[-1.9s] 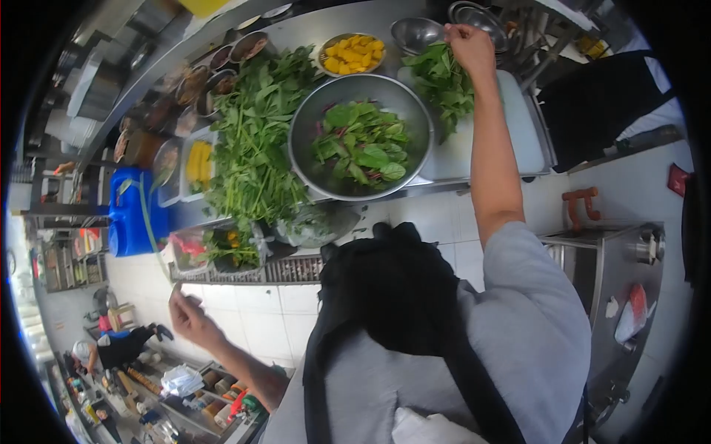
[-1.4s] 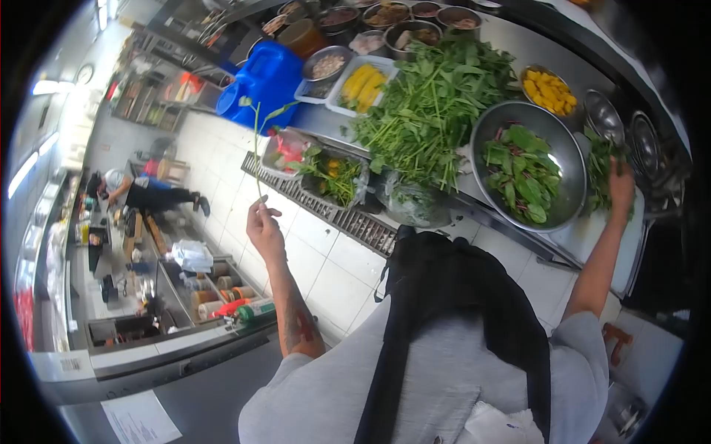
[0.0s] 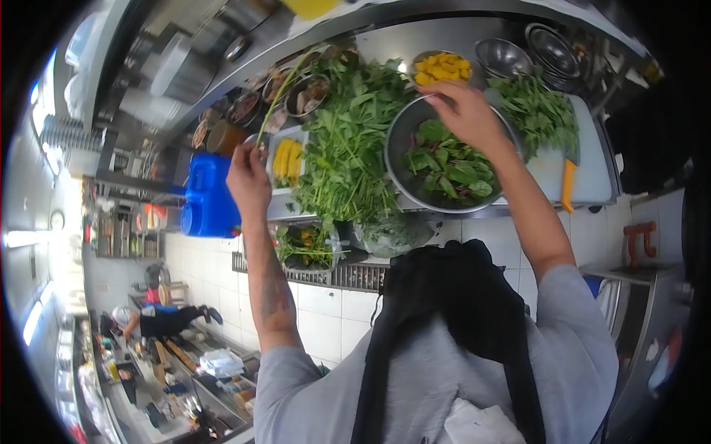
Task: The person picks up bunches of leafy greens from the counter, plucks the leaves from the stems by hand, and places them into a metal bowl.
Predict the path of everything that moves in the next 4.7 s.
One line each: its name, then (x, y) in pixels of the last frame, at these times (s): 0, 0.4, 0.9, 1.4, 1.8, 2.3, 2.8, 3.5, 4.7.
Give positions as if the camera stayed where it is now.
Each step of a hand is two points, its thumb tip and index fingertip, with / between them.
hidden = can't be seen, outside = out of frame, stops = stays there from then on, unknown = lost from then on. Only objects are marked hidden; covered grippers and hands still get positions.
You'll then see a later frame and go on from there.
leafy green stalk: (283, 87) (321, 95) (341, 106) (293, 144) (226, 262) hidden hidden hidden hidden
leafy green stalk: hidden hidden hidden hidden hidden hidden (341, 132) (276, 221) (393, 180)
left hand: (255, 150)/(257, 147) (282, 176)/(287, 177) (306, 180)/(308, 177) (266, 211)/(270, 205) (275, 288)/(263, 280) (288, 210)/(289, 207) (341, 142)/(332, 148) (223, 220)/(228, 221) (384, 208)/(385, 198)
right hand: (430, 98)/(424, 89) (391, 64)/(392, 60) (389, 76)/(394, 79) (491, 61)/(497, 60) (523, 103)/(530, 93) (517, 94)/(523, 83) (468, 158)/(468, 145) (370, 195)/(360, 183) (407, 137)/(407, 143)

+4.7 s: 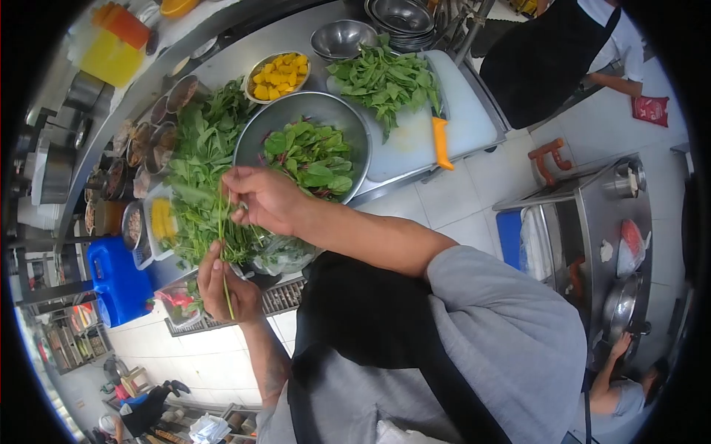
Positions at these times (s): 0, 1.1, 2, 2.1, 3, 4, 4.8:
leafy green stalk: (221, 231) (188, 308) hidden hidden hidden hidden hidden
leafy green stalk: hidden hidden (134, 177) (153, 172) (168, 196) (196, 199) (172, 249)
left hand: (221, 262)/(214, 256) (184, 322)/(182, 322) (147, 233)/(145, 230) (161, 234)/(159, 231) (173, 273)/(184, 275) (198, 260)/(199, 260) (173, 307)/(175, 304)
right hand: (225, 178)/(226, 185) (372, 59)/(383, 42) (342, 130)/(337, 119) (331, 136)/(325, 125) (203, 133)/(199, 124) (211, 139)/(209, 134) (192, 221)/(187, 213)

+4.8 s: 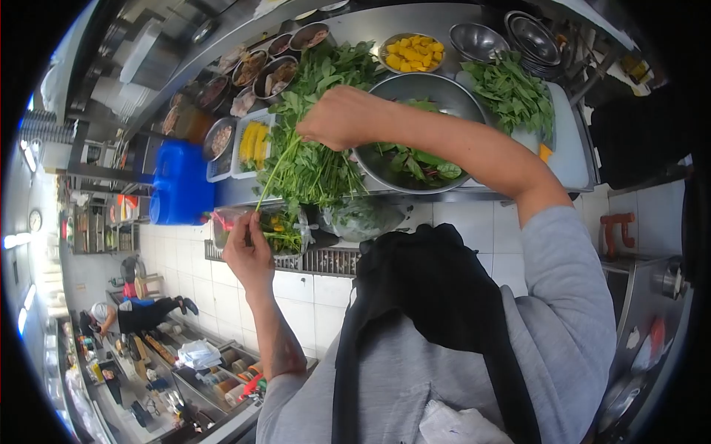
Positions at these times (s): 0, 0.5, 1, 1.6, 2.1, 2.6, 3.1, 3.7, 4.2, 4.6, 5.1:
leafy green stalk: (280, 161) (209, 242) (252, 244) hidden hidden hidden hidden hidden hidden hidden hidden
leafy green stalk: hidden hidden hidden (284, 143) (271, 107) (297, 102) (199, 117) (302, 128) (316, 126) (311, 121) (300, 120)
left hand: (253, 217)/(255, 215) (222, 270)/(223, 263) (266, 260)/(262, 257) (288, 164)/(279, 163) (245, 125)/(235, 130) (277, 134)/(275, 137) (164, 213)/(174, 205) (260, 204)/(258, 195) (254, 199)/(253, 180) (249, 193)/(247, 182) (238, 187)/(234, 172)
right hand: (314, 142)/(310, 134) (473, 25)/(473, 32) (500, 81)/(510, 70) (412, 112)/(411, 95) (430, 126)/(428, 113) (318, 145)/(308, 137) (313, 125)/(318, 117) (340, 75)/(335, 76) (383, 94)/(375, 90) (379, 101)/(367, 98) (366, 120)/(365, 111)

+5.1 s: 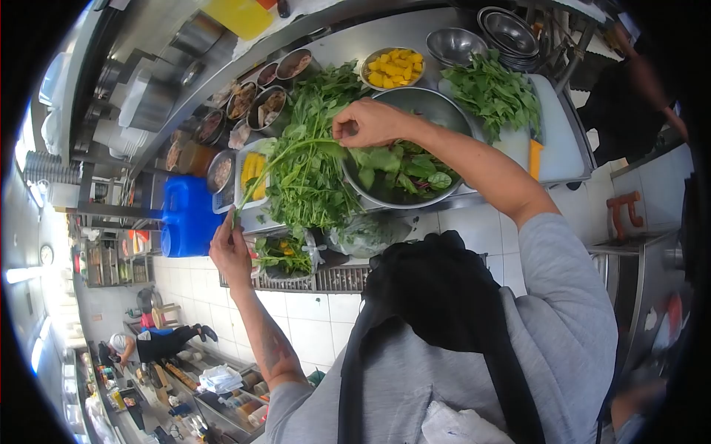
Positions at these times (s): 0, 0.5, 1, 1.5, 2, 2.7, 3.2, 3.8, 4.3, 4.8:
leafy green stalk: (283, 155) (317, 155) (289, 155) (305, 173) (183, 247) hidden hidden hidden hidden hidden
leafy green stalk: hidden hidden hidden hidden hidden hidden (279, 111) (278, 116) (286, 116) (307, 126)
sprig of green leaves: hidden hidden (342, 122) (422, 56) (489, 87) hidden hidden hidden hidden hidden
left hand: (236, 222)/(232, 208) (278, 219)/(275, 216) (248, 224)/(249, 227) (271, 242)/(274, 239) (227, 302)/(232, 300) (254, 208)/(250, 206) (266, 148)/(264, 148) (244, 174)/(244, 167) (239, 179)/(238, 169) (269, 178)/(268, 174)
right hand: (344, 148)/(342, 138) (367, 87)/(373, 86) (333, 109)/(333, 101) (441, 36)/(430, 45) (476, 81)/(487, 74) (389, 90)/(390, 72) (410, 128)/(409, 114) (313, 80)/(304, 80) (326, 103)/(325, 99) (369, 61)/(367, 56)

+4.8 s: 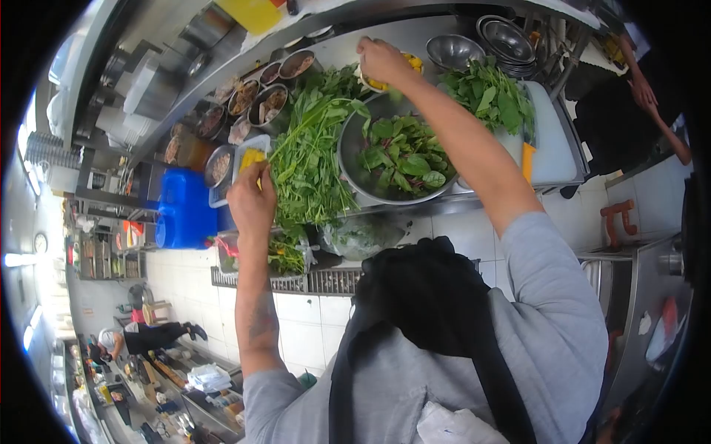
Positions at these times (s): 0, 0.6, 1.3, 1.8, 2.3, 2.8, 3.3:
leafy green stalk: (306, 120) (290, 131) (238, 271) (256, 252) hidden hidden hidden
leafy green stalk: hidden hidden hidden hidden (291, 145) (292, 79) (299, 107)
left hand: (266, 168)/(266, 164) (265, 168)/(264, 165) (230, 288)/(229, 280) (249, 254)/(245, 255) (298, 168)/(295, 166) (270, 131)/(267, 129) (265, 141)/(264, 135)
right hand: (367, 62)/(365, 58) (315, 120)/(320, 115) (472, 97)/(481, 88) (447, 73)/(457, 56) (404, 160)/(404, 140) (385, 115)/(377, 105) (324, 90)/(316, 91)

